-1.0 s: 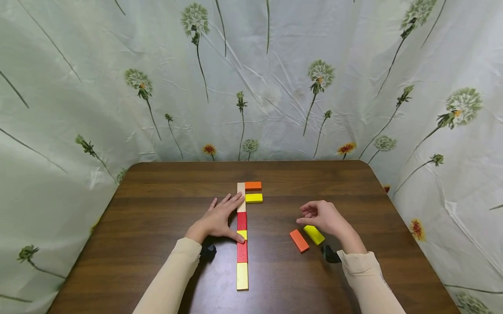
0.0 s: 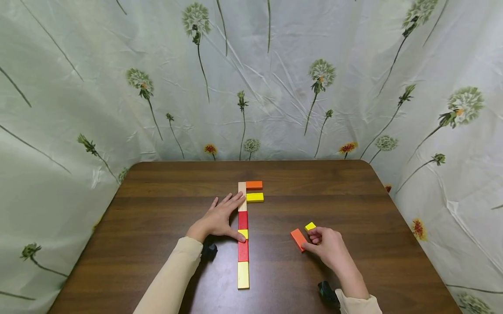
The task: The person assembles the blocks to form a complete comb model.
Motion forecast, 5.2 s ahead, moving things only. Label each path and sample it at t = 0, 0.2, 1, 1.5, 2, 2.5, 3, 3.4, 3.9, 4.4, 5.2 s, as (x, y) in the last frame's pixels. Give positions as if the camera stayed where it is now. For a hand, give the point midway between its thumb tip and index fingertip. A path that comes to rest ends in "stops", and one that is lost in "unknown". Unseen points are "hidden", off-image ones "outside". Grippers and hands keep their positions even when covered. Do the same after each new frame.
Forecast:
orange block: (299, 240) (300, 239) (296, 239) (290, 239) (289, 236) (280, 220) (267, 211) (260, 210) stops
right hand: (304, 244) (303, 244) (298, 246) (294, 246) (293, 243) (284, 225) (271, 214) (264, 212) (259, 213) stops

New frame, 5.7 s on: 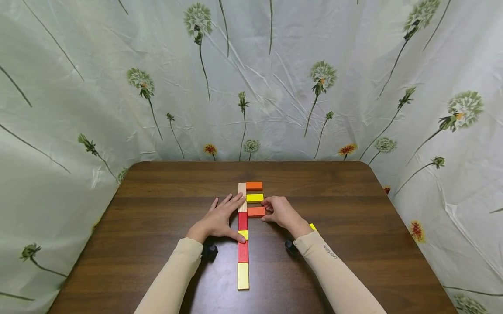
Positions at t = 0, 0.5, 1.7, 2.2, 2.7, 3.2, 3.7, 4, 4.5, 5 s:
yellow block: (314, 228) hidden (315, 233) (314, 233) (316, 233) (303, 225) (280, 225) (270, 225) (261, 226) hidden
right hand: (259, 214) (262, 215) (316, 241) (318, 243) (319, 243) (308, 232) (285, 229) (275, 229) (265, 228) unknown

